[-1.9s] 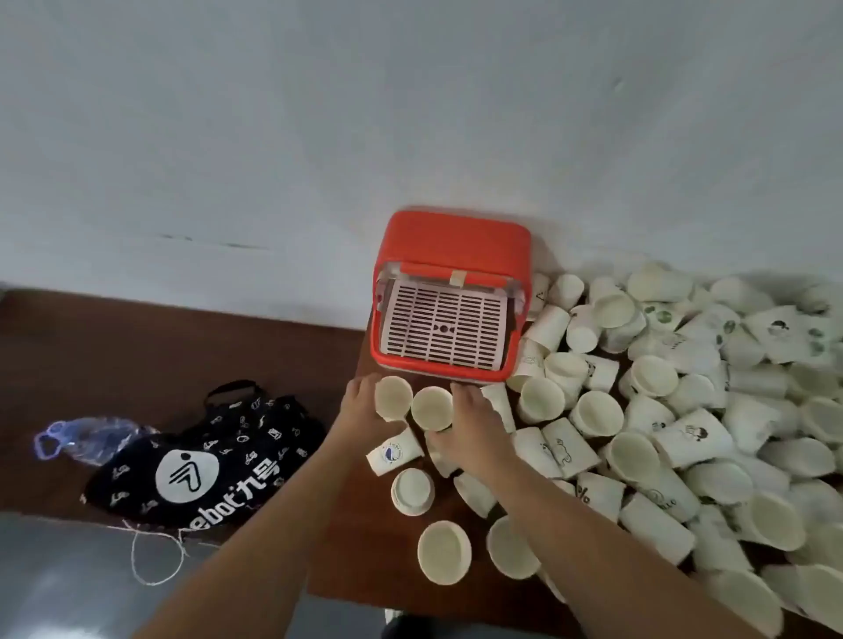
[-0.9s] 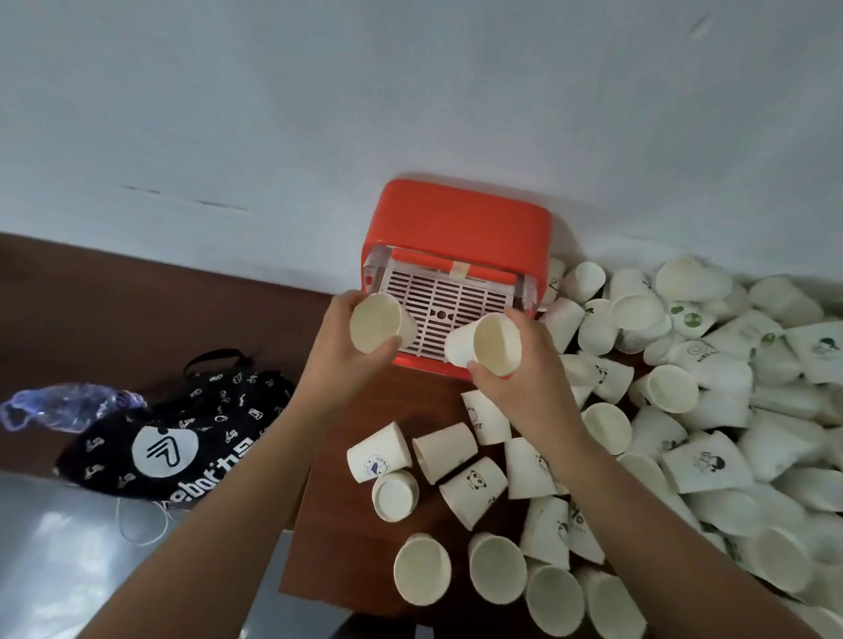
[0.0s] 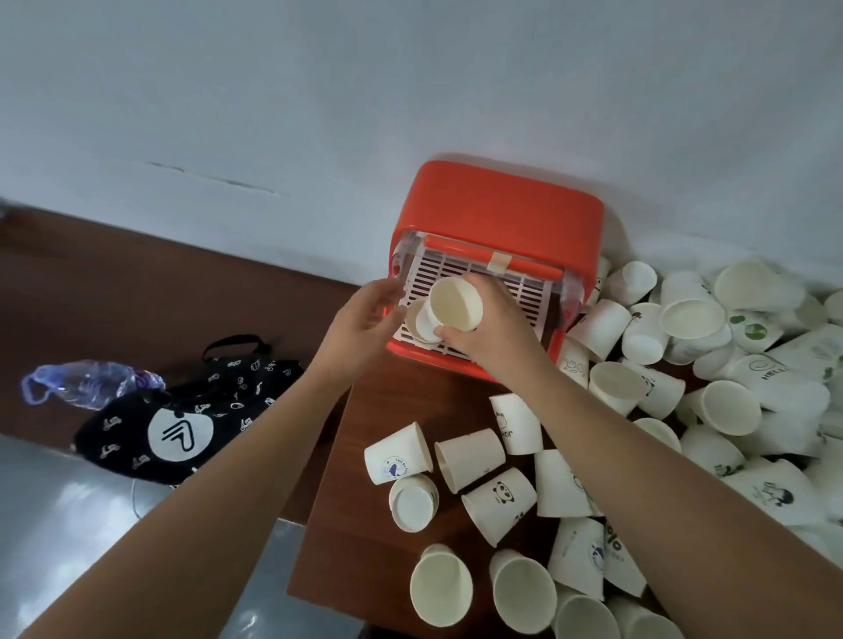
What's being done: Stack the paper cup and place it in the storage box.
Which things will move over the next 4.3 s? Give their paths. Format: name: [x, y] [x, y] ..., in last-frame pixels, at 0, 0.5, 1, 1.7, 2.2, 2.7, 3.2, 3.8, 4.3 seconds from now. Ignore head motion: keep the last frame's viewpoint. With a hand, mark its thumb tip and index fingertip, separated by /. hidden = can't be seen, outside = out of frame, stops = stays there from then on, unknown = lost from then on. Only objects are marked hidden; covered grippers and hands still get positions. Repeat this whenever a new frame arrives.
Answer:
white paper cup: [449, 307] [422, 315] [424, 322] [424, 322] [424, 322] hidden hidden hidden hidden
paper cup with blue logo: [398, 455] [398, 455] [398, 455] [407, 450] [371, 339] [421, 309] [431, 324] hidden hidden
paper cup with HELLO smiley: [469, 460] [469, 460] [469, 460] [452, 458] [472, 388] [487, 348] [472, 328] [432, 314] [415, 314]
left hand: [408, 308]/[405, 284] [406, 329]/[402, 297] [389, 360]/[389, 340] [403, 469]/[401, 424] [370, 349]/[347, 284] [428, 338]/[407, 272] [413, 354]/[409, 301] [421, 328]/[417, 285] [403, 333]/[399, 291]
right hand: [435, 330]/[459, 275] [416, 339]/[430, 287] [441, 355]/[456, 319] [460, 473]/[441, 428] [466, 399]/[488, 351] [478, 360]/[512, 314] [463, 340]/[492, 298] [425, 338]/[445, 294] [416, 336]/[438, 296]

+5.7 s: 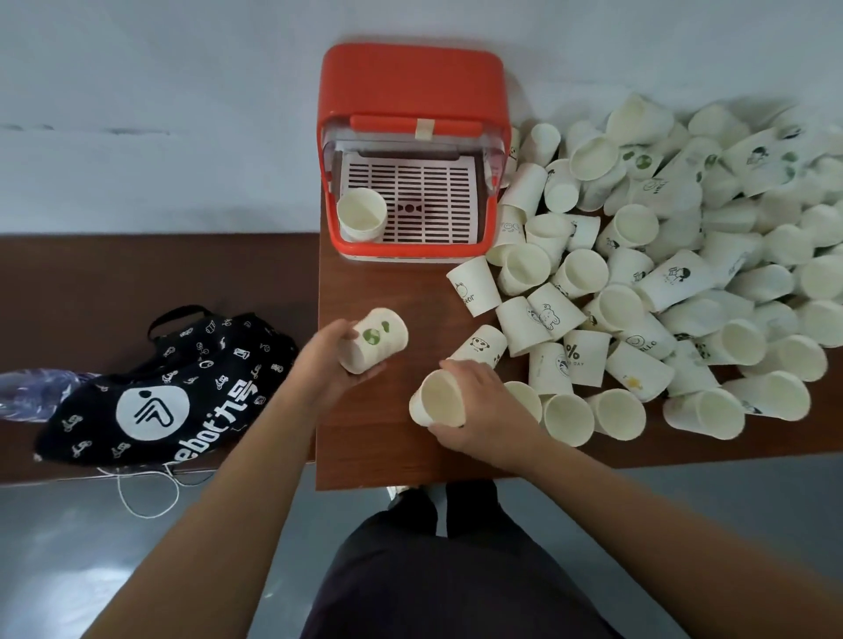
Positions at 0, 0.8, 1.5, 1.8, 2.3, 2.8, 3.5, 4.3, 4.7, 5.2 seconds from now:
paper cup with green globe print: [373, 340] [306, 269] [340, 217] [352, 186] [358, 206] [357, 210] [357, 210] [357, 210] hidden hidden
white paper cup: [437, 399] [364, 193] hidden hidden hidden hidden hidden hidden hidden hidden
paper cup with panda print: [479, 349] [479, 349] [479, 349] [479, 349] [479, 349] [479, 349] [482, 354] [348, 259] [338, 196] [360, 204]
paper cup with cartoon figure: [522, 402] [522, 402] [522, 402] [522, 402] [522, 402] [522, 402] [510, 406] [464, 288] [417, 210] [415, 195]
left hand: [357, 337]/[367, 330] [273, 264]/[305, 266] [335, 222]/[326, 198] [341, 193]/[326, 166] [350, 221]/[334, 187] [352, 251]/[342, 234] [486, 368]/[459, 345] [347, 265]/[299, 245] [354, 198]/[314, 160] [374, 233]/[360, 180]
right hand: [431, 425]/[440, 361] [351, 209]/[373, 164] [350, 181]/[352, 177] [355, 186]/[363, 155] [365, 213]/[370, 174] [422, 234]/[429, 209] [494, 442]/[513, 384] [459, 312]/[483, 258] [414, 230]/[441, 178] [411, 208]/[439, 162]

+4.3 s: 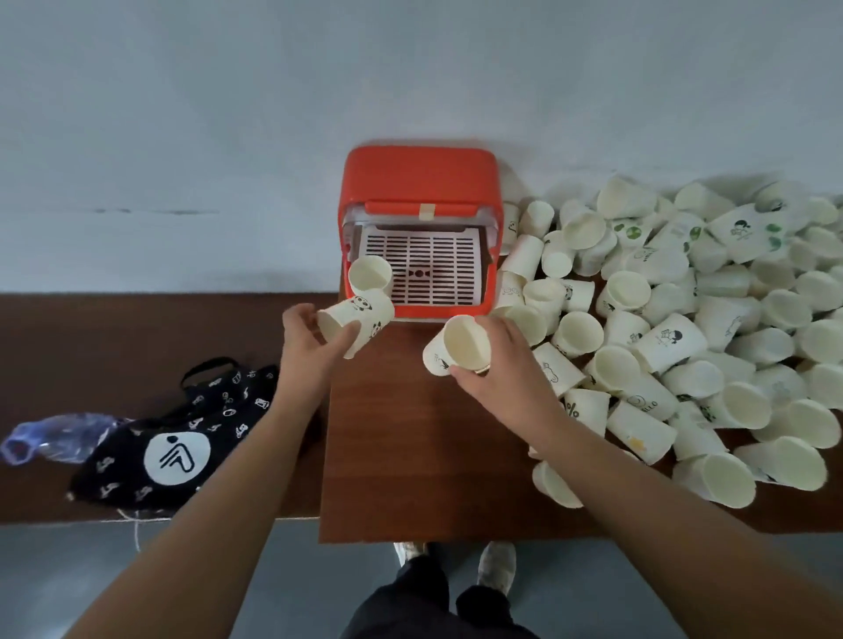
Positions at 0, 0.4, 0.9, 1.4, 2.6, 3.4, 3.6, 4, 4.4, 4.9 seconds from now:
paper cup with panda print: [356, 320] [349, 267] [371, 272] hidden hidden hidden hidden hidden hidden hidden
paper cup with cartoon figure: [457, 347] [416, 279] [416, 266] [385, 249] [371, 273] stops
paper cup with green print: [557, 484] [557, 484] [557, 484] [557, 484] [557, 484] [558, 471] [550, 478] [555, 491] [547, 476] [512, 445]
white paper cup with dark print: hidden hidden hidden hidden hidden [628, 472] [614, 473] [612, 465] [601, 465] [626, 453]
left hand: [354, 325]/[314, 308] [363, 269]/[332, 238] [382, 296]/[371, 252] [349, 270]/[344, 253] [352, 281]/[343, 269] [552, 473]/[541, 453] [544, 498]/[552, 470] [568, 538]/[558, 466] [564, 511]/[551, 456] [541, 476]/[516, 431]
right hand: [451, 368]/[473, 320] [411, 296]/[436, 252] [411, 277]/[436, 239] [378, 260]/[404, 226] [395, 294]/[408, 258] [589, 499]/[594, 458] [591, 500]/[584, 468] [608, 488]/[594, 471] [599, 500]/[611, 443] [631, 465]/[639, 420]

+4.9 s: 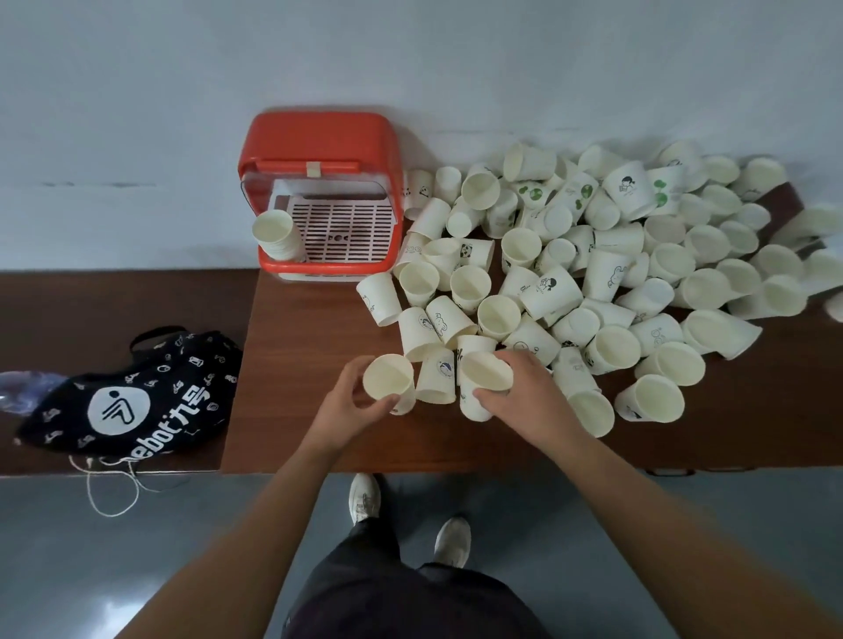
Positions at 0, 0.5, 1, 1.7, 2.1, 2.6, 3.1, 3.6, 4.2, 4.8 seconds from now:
paper cup with green print: [390, 382] [252, 226] [232, 195] hidden hidden hidden hidden hidden hidden hidden
white paper cup with dark print: [483, 383] [364, 242] [309, 204] [261, 198] [270, 223] [272, 226] [272, 226] [272, 226] [272, 226] hidden
paper cup with black lettering: [379, 299] [379, 299] [379, 299] [379, 299] [379, 299] [379, 299] [379, 296] [362, 297] [226, 250] [246, 202]
paper cup with blue logo: [419, 333] [419, 333] [419, 333] [419, 333] [419, 333] [419, 333] [414, 329] [408, 329] [344, 237] [321, 213]
left hand: [398, 401]/[382, 364] [269, 245]/[243, 225] [260, 217]/[233, 198] [239, 215]/[238, 201] [257, 230]/[254, 206] [269, 280]/[267, 273] [377, 286]/[360, 312] [366, 291]/[349, 300] [229, 254]/[201, 230] [260, 213]/[228, 172]
right hand: [476, 389]/[495, 353] [350, 248]/[374, 208] [299, 209]/[320, 178] [252, 210]/[267, 174] [272, 236]/[279, 206] [353, 266]/[369, 247] [400, 338]/[425, 323] [400, 340]/[423, 321] [333, 242]/[358, 211] [302, 211]/[332, 185]

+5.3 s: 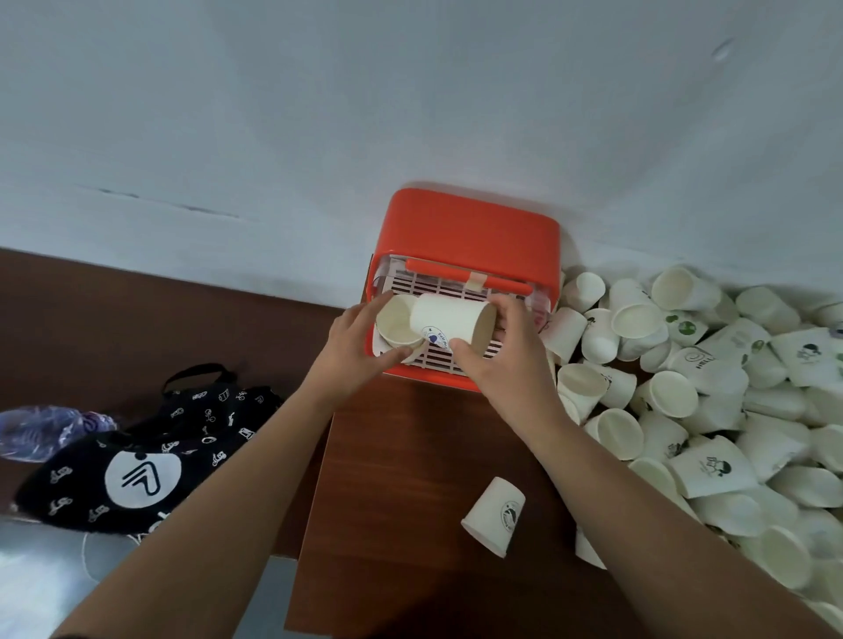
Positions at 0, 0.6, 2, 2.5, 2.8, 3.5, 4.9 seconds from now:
paper cup with blue logo: [452, 323] [406, 318] [396, 320] [396, 320] [396, 320] [396, 320] hidden
paper cup with blue logo: [494, 515] [494, 515] [490, 512] [522, 484] [529, 474] [520, 465] [400, 321]
paper cup with green lettering: [551, 416] [551, 416] [551, 416] [551, 416] [551, 416] [556, 421] [482, 356]
left hand: [410, 348]/[386, 289] [395, 343]/[390, 302] [445, 467]/[444, 466] [519, 526]/[507, 463] [493, 461]/[495, 443] [477, 477]/[534, 446] [414, 335]/[385, 290]
right hand: [452, 341]/[485, 298] [402, 338]/[414, 277] [517, 489]/[527, 479] [547, 474]/[530, 472] [556, 434]/[560, 418] [562, 447]/[558, 446] [485, 378]/[512, 335]

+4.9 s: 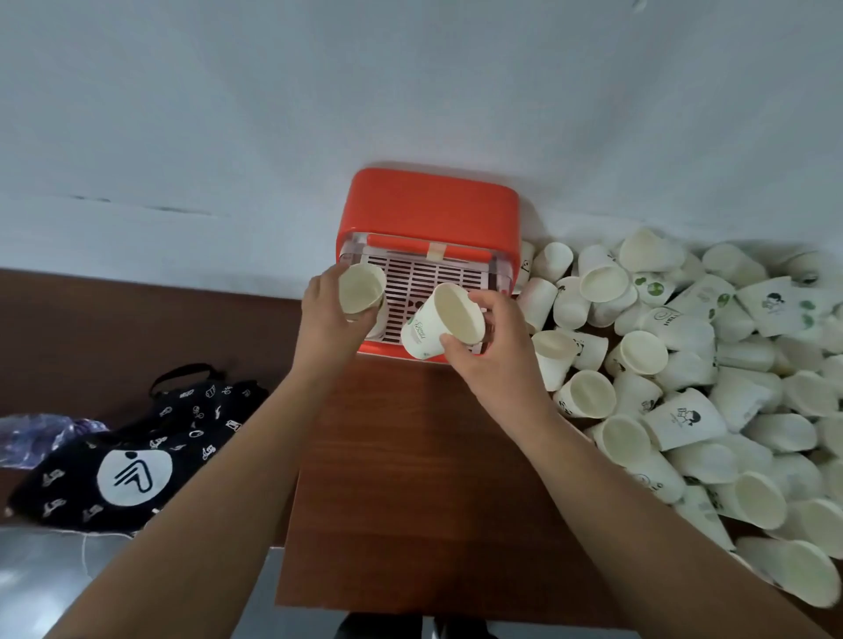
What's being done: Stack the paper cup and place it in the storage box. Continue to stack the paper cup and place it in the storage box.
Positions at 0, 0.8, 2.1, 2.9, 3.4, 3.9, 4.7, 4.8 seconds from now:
paper cup with green lettering: [443, 320] [358, 288] hidden hidden hidden hidden hidden hidden
paper cup with bear outline: [556, 429] [556, 429] [556, 429] [556, 429] [550, 451] [492, 433] [410, 310] [410, 313]
paper cup with percent sign: [591, 497] [591, 497] [591, 497] [591, 497] [590, 496] [572, 432] [484, 306] [474, 307]
stack of paper cups: hidden [360, 321] [379, 260] [376, 267] stops
left hand: [379, 307]/[347, 266] [355, 332]/[348, 291] [368, 277]/[365, 260] [544, 444]/[537, 419] [536, 465]/[561, 420] [509, 456]/[482, 407] [424, 333]/[396, 287] [419, 336]/[398, 289]
right hand: [443, 337]/[467, 294] [353, 307]/[369, 256] [381, 273]/[392, 257] [634, 460]/[640, 436] [579, 478]/[593, 464] [570, 444]/[585, 449] [486, 328]/[493, 331] [475, 327]/[483, 318]

